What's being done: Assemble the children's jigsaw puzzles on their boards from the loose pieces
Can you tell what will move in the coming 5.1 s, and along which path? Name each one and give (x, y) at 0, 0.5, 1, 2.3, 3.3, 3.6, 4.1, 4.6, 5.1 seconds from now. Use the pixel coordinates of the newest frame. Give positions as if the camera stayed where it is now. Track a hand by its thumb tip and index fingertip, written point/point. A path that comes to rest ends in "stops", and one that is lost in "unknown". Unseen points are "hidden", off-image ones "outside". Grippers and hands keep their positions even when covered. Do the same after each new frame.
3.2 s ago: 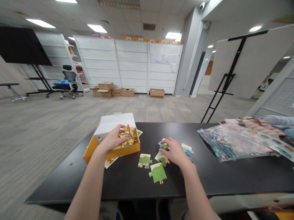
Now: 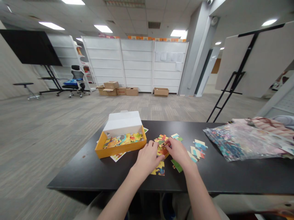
yellow puzzle piece: hidden hidden hidden hidden (155, 151) (155, 147) (156, 142) stops
left hand: (162, 155)/(159, 148) (162, 147)/(162, 142) (157, 149)/(156, 147) (158, 154)/(158, 150) (156, 154)/(154, 148) (155, 151)/(152, 147) (153, 145)/(155, 147) (130, 138)/(129, 135) (126, 141)/(128, 135)
right hand: (167, 146)/(167, 145) (168, 148)/(168, 146) (168, 149)/(166, 147) (164, 146)/(159, 142) (169, 148)/(165, 142) (165, 149)/(163, 145) (164, 153)/(164, 150) (164, 149)/(164, 150) (165, 149)/(164, 150)

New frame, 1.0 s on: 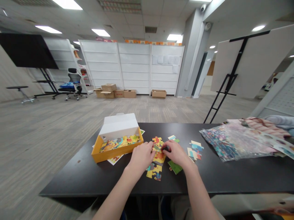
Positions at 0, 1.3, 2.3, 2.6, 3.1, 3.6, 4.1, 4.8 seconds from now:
yellow puzzle piece: hidden hidden (152, 153) (152, 149) (152, 144) stops
stack of colourful puzzle pieces: hidden hidden (111, 145) (111, 145) (111, 145) hidden hidden (119, 140)
left hand: (154, 151)/(152, 149) (154, 156)/(155, 152) (153, 157)/(151, 150) (151, 153)/(148, 150) (150, 148)/(152, 149) (127, 141)/(126, 138) (123, 144)/(125, 138) (118, 140)/(122, 137)
right hand: (165, 151)/(163, 149) (161, 148)/(156, 144) (166, 150)/(162, 144) (162, 151)/(160, 148) (161, 155)/(161, 152) (161, 151)/(161, 152) stops

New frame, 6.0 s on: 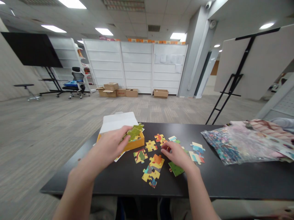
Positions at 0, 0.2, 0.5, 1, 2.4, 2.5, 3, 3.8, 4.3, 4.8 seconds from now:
bright green puzzle piece: (176, 169) (176, 169) (176, 169) (176, 169) (176, 169) (176, 169) (176, 169) (176, 169) (177, 168) (196, 165)
stack of colourful puzzle pieces: (134, 132) (141, 149) (148, 149) (161, 149) (155, 141) (155, 141) (155, 143) (156, 144) (158, 145) (158, 148)
left hand: (128, 136)/(131, 130) (135, 151)/(140, 147) (142, 156)/(150, 151) (158, 154)/(164, 141) (157, 141)/(156, 140) (154, 141)/(154, 140) (155, 142)/(154, 140) (158, 142)/(152, 136) (161, 144)/(154, 136) (161, 146)/(156, 138)
right hand: (163, 150)/(162, 151) (160, 154)/(160, 153) (158, 148)/(155, 149) (165, 144)/(162, 141) (180, 140)/(181, 140) (180, 146)/(182, 144) (170, 154)/(171, 148) (168, 149)/(166, 143) (172, 169)/(169, 160) (190, 161)/(186, 155)

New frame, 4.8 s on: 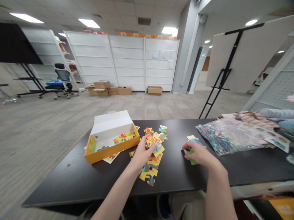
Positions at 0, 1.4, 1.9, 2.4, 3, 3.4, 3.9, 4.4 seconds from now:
stack of colourful puzzle pieces: (155, 145) (161, 153) (153, 142) (154, 144) (160, 154) (156, 144) (159, 153) (167, 155)
yellow and orange patterned puzzle piece: hidden hidden (170, 153) (172, 149) (186, 140) hidden hidden hidden
left hand: (158, 143)/(152, 135) (166, 153)/(163, 144) (156, 142)/(150, 134) (159, 144)/(152, 135) (165, 156)/(159, 142) (159, 144)/(152, 135) (164, 151)/(159, 143) (170, 155)/(165, 143)
right hand: (187, 155)/(183, 150) (167, 140)/(166, 141) (171, 145)/(172, 147) (169, 156)/(167, 149) (166, 144)/(166, 139) (171, 142)/(172, 143) (169, 142)/(169, 138) (179, 140)/(179, 141)

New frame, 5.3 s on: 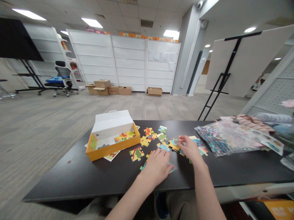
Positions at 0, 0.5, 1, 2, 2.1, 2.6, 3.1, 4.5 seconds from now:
small stack of orange and green puzzle pieces: (125, 136) (125, 136) (128, 135) (125, 129) (125, 129) (143, 136) (168, 146) (162, 147)
left hand: (174, 167)/(172, 157) (119, 131)/(121, 128) (125, 140)/(129, 135) (119, 132)/(123, 128) (119, 132)/(122, 128) (143, 137)/(152, 131) (162, 148)/(168, 144) (99, 143)/(94, 146)
right hand: (178, 142)/(179, 139) (175, 139)/(175, 140) (173, 140)/(173, 142) (171, 142)/(170, 144) (171, 143)/(170, 144) (172, 134)/(166, 138) (167, 140)/(162, 142) (165, 148)/(163, 141)

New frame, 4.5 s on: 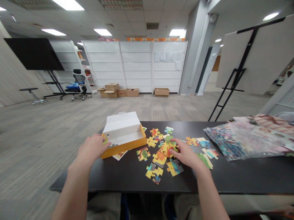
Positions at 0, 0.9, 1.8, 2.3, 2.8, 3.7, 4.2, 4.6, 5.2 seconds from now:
yellow puzzle box with white lid: (123, 138) (123, 138) (120, 136) (114, 134) (116, 133) (116, 137) stops
teal and green puzzle piece: (114, 145) (114, 145) (111, 145) (105, 144) hidden hidden hidden (109, 138) (148, 150)
left hand: (109, 142)/(105, 145) (149, 147)/(151, 147) (111, 152)/(110, 153) (107, 151)/(106, 152) (107, 148)/(107, 148) (106, 141)/(108, 146) (106, 141)/(109, 140) (107, 137)/(111, 137) (150, 144)/(150, 142)

